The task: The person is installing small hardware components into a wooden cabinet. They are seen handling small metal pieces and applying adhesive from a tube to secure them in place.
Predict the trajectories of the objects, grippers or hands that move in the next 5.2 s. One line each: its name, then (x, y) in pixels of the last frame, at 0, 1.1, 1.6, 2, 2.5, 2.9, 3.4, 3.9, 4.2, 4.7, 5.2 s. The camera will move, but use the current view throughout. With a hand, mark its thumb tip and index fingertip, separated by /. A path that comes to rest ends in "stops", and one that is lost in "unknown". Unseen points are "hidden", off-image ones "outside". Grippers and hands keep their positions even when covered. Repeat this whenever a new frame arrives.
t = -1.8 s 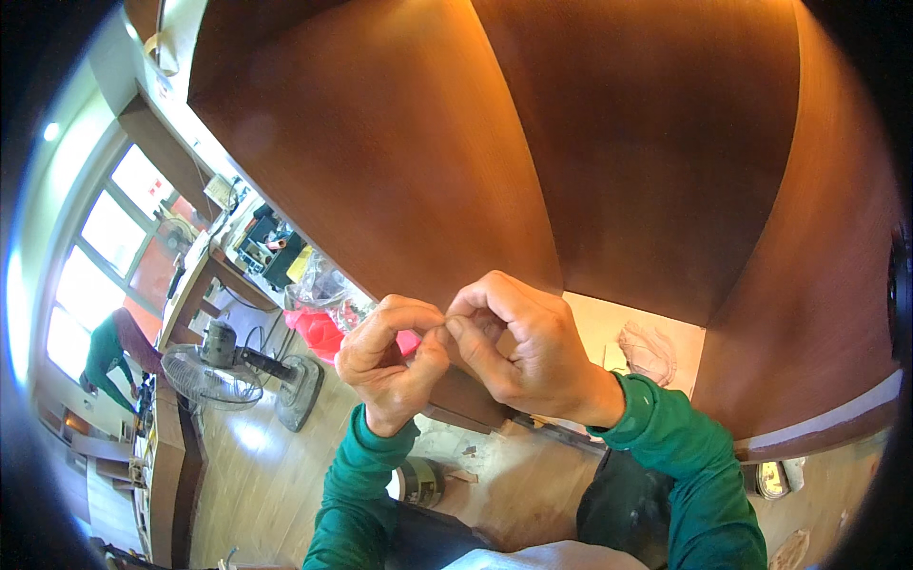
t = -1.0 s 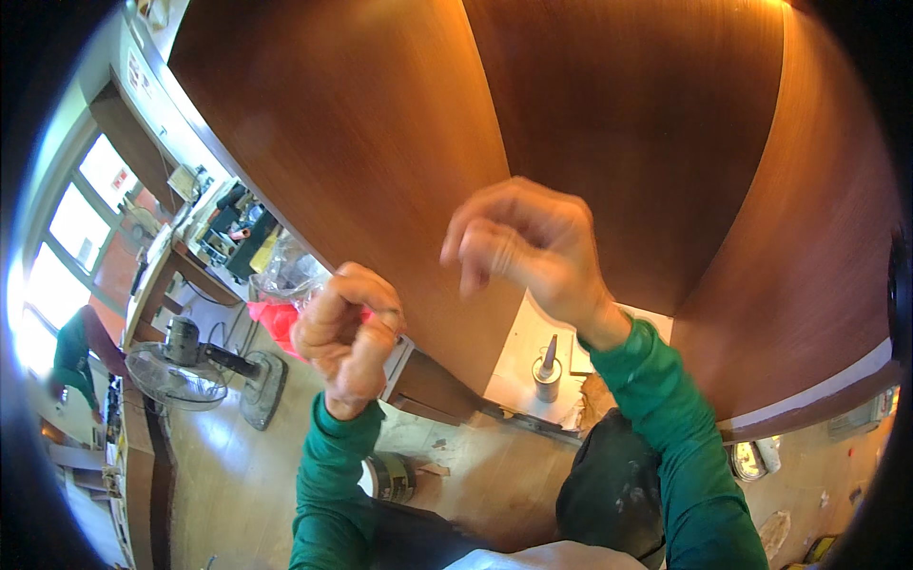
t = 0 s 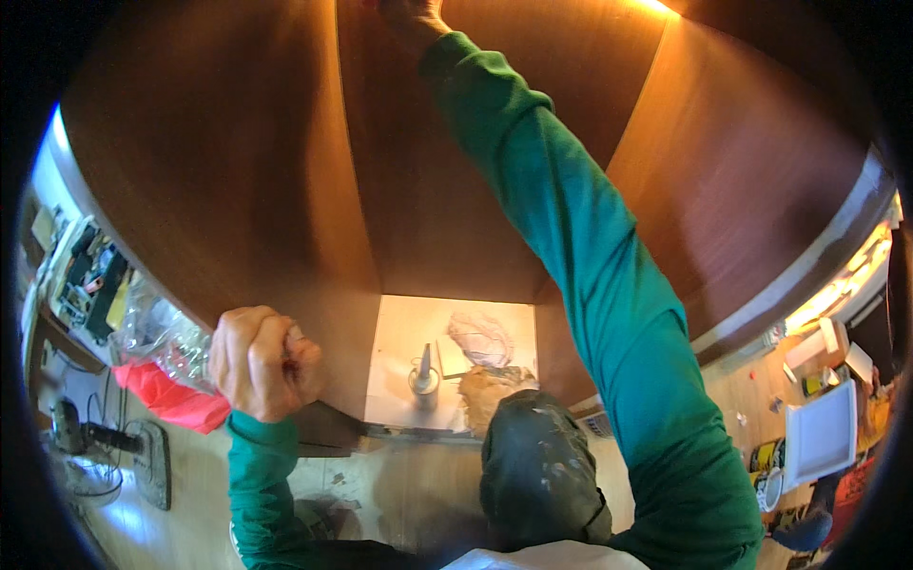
small round metal fitting: hidden hidden hidden hidden hidden hidden hidden hidden hidden (268, 329) (281, 308)
left hand: (273, 333)/(275, 322) (296, 315)/(292, 308) (301, 311)/(295, 306) (300, 306)/(294, 303) (291, 300)/(288, 299) (287, 305)/(289, 299) (276, 326)/(277, 317) (278, 326)/(280, 318) (281, 321)/(283, 316) (258, 331)/(265, 328) (257, 312)/(270, 308)
right hand: outside (394, 214)/(386, 207) (392, 228)/(380, 222) (393, 228)/(381, 224) (393, 228)/(381, 223) (414, 214)/(403, 200) (638, 121)/(565, 103) (802, 67)/(735, 6) (812, 76)/(769, 24) (562, 54)/(535, 55) (293, 287)/(275, 277)

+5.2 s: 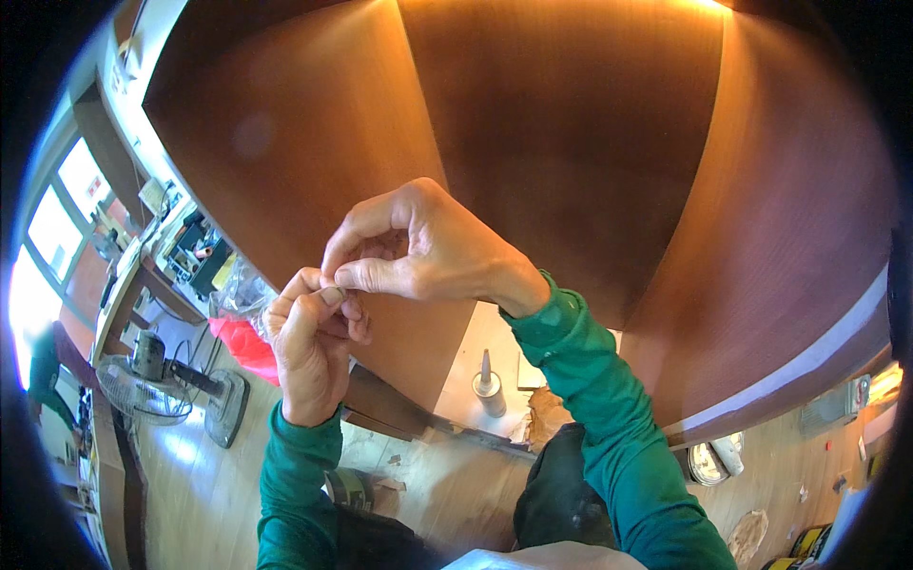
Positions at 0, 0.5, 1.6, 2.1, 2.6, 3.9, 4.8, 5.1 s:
small round metal fitting: (341, 289) (335, 289) (362, 291) (368, 290) (373, 294) (416, 311) (435, 323) hidden
left hand: (325, 289)/(336, 288) (320, 294)/(334, 292) (347, 295)/(365, 284) (349, 287)/(368, 289) (351, 294)/(370, 292) (398, 312)/(423, 322) (429, 328)/(444, 323) (450, 352)/(459, 351)
right hand: (348, 274)/(337, 265) (350, 295)/(336, 284) (374, 301)/(360, 281) (378, 292)/(370, 281) (383, 293)/(373, 284) (418, 314)/(411, 300) (519, 323)/(520, 298) (504, 371)/(508, 361)

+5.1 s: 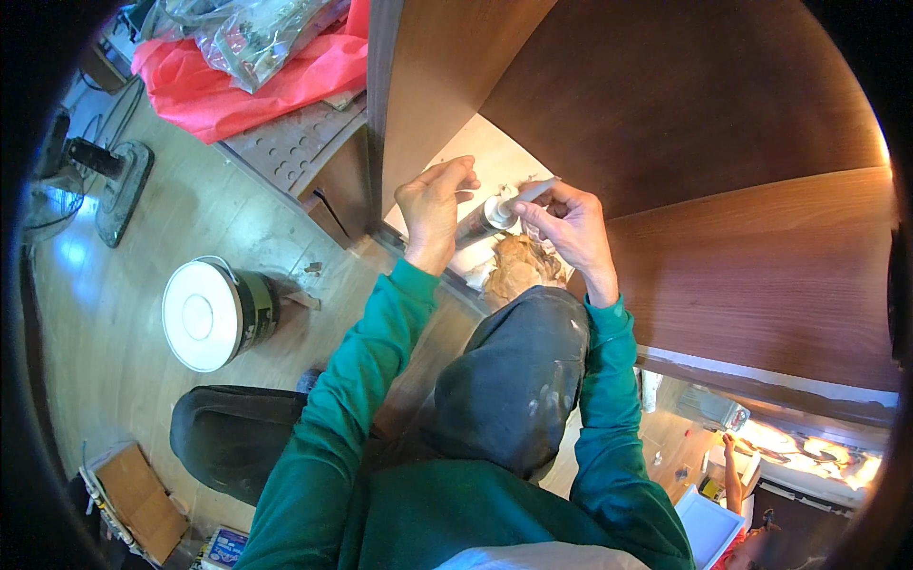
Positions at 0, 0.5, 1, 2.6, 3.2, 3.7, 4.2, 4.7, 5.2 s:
white plastic adhesive nozzle: (529, 195) (601, 195) (612, 188) (537, 189) (613, 176) (625, 189) (634, 204) (617, 207) (628, 201)
small round metal fitting: hidden hidden hidden hidden (519, 180) (546, 184) (550, 179) (544, 174) (538, 166)
left hand: (468, 159)/(474, 161) (474, 154)/(479, 153) (461, 149)/(474, 146) (451, 161)/(464, 161) (503, 171)/(520, 174) (527, 176)/(547, 178) (533, 176)/(553, 176) (525, 169)/(547, 171) (516, 162)/(535, 161)
right hand: (522, 209)/(525, 198) (586, 201)/(583, 176) (626, 196)/(618, 163) (535, 192)/(546, 172) (622, 185)/(629, 159) (618, 195)/(641, 171) (609, 208)/(644, 192) (601, 209)/(636, 202) (610, 206)/(643, 193)

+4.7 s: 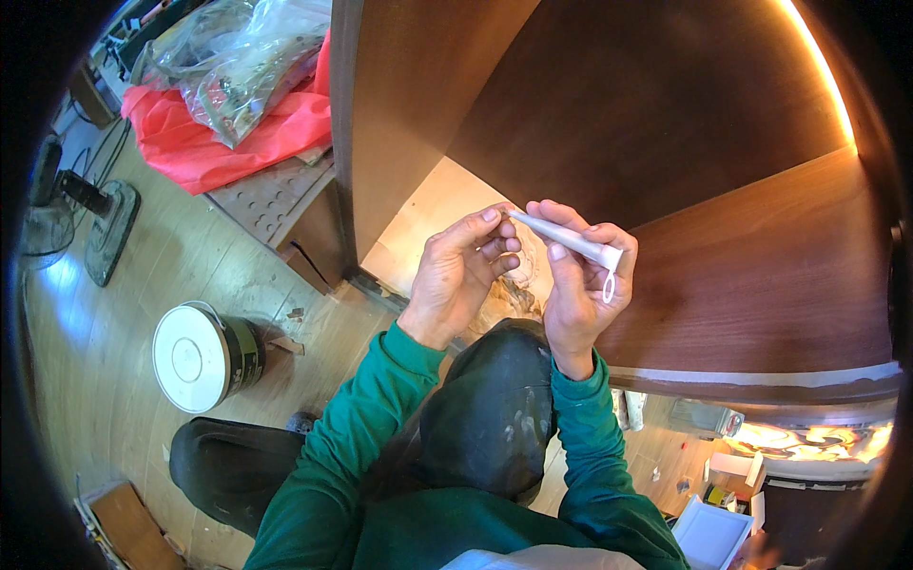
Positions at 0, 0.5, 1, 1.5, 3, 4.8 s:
white plastic adhesive nozzle: (566, 238) (578, 231) (525, 243) (514, 245) (543, 229) (561, 246)
small round metal fitting: (504, 212) (498, 205) (440, 183) (437, 184) (465, 199) (479, 213)
left hand: (485, 209)/(507, 209) (476, 204)/(495, 201) (424, 191)/(436, 183) (424, 190)/(437, 183) (447, 205)/(461, 199) (461, 210)/(476, 207)
right hand: (557, 240)/(590, 230) (567, 237)/(597, 221) (519, 247)/(530, 232) (507, 252)/(516, 233) (546, 237)/(550, 220) (559, 257)/(581, 241)

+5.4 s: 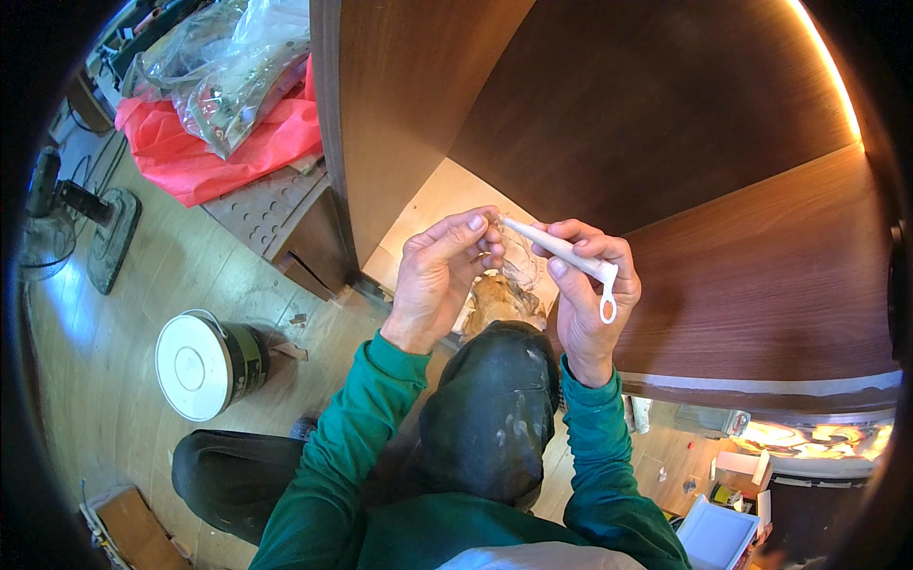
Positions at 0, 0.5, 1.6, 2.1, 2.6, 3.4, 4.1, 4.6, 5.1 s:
white plastic adhesive nozzle: (559, 248) (554, 256) (543, 252) (537, 253) (569, 229) (538, 240) (527, 226) (490, 245) (496, 245)
small round metal fitting: (492, 218) (495, 219) (492, 214) (490, 213) (461, 200) (400, 182) (228, 205) (288, 182) (285, 174)
left hand: (470, 218)/(490, 211) (476, 219)/(498, 214) (471, 214)/(493, 211) (469, 215)/(493, 211) (444, 202)/(462, 198) (373, 189)/(412, 166) (211, 237)/(242, 167) (252, 202)/(305, 143) (249, 196)/(300, 134)
right hand: (552, 260)/(574, 250) (541, 266)/(564, 260) (529, 259)/(552, 260) (522, 259)/(544, 262) (574, 239)/(587, 238) (543, 246)/(548, 245) (514, 238)/(524, 216) (483, 255)/(490, 239) (485, 255)/(497, 237)

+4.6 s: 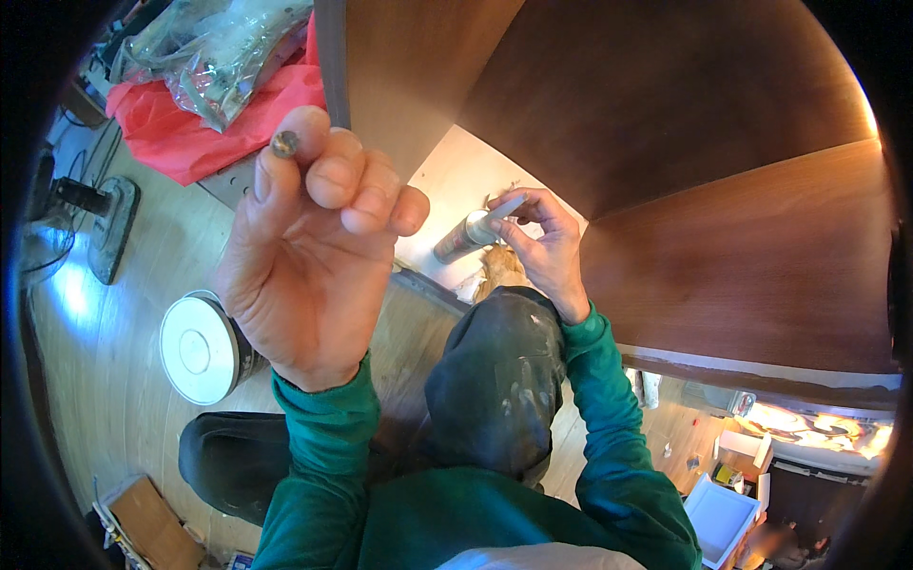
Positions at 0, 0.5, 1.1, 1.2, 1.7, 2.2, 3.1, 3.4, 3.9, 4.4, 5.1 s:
white plastic adhesive nozzle: (504, 211) (510, 212) (519, 221) (512, 217) (499, 214) (502, 216) (523, 226) hidden hidden hidden hidden
small round metal fitting: (284, 144) (281, 136) (283, 133) (276, 134) (354, 136) (375, 132) (468, 165) (491, 182) (511, 186) (525, 194) (528, 209)
left hand: (244, 170)/(303, 97) (242, 164)/(297, 90) (249, 156)/(303, 84) (245, 157)/(295, 83) (314, 155)/(367, 116) (332, 148)/(392, 117) (438, 165)/(479, 162) (462, 175)/(495, 183) (480, 182)/(498, 198) (487, 191)/(513, 210) (502, 213)/(510, 194)
right hand: (496, 222)/(504, 205) (499, 221)/(511, 203) (500, 225)/(511, 208) (499, 224)/(506, 207) (492, 221)/(494, 211) (488, 226)/(488, 214) (551, 209)/(557, 159) (516, 210)/(510, 167) (524, 204)/(513, 173) (528, 207)/(527, 181) (544, 221)/(534, 190)

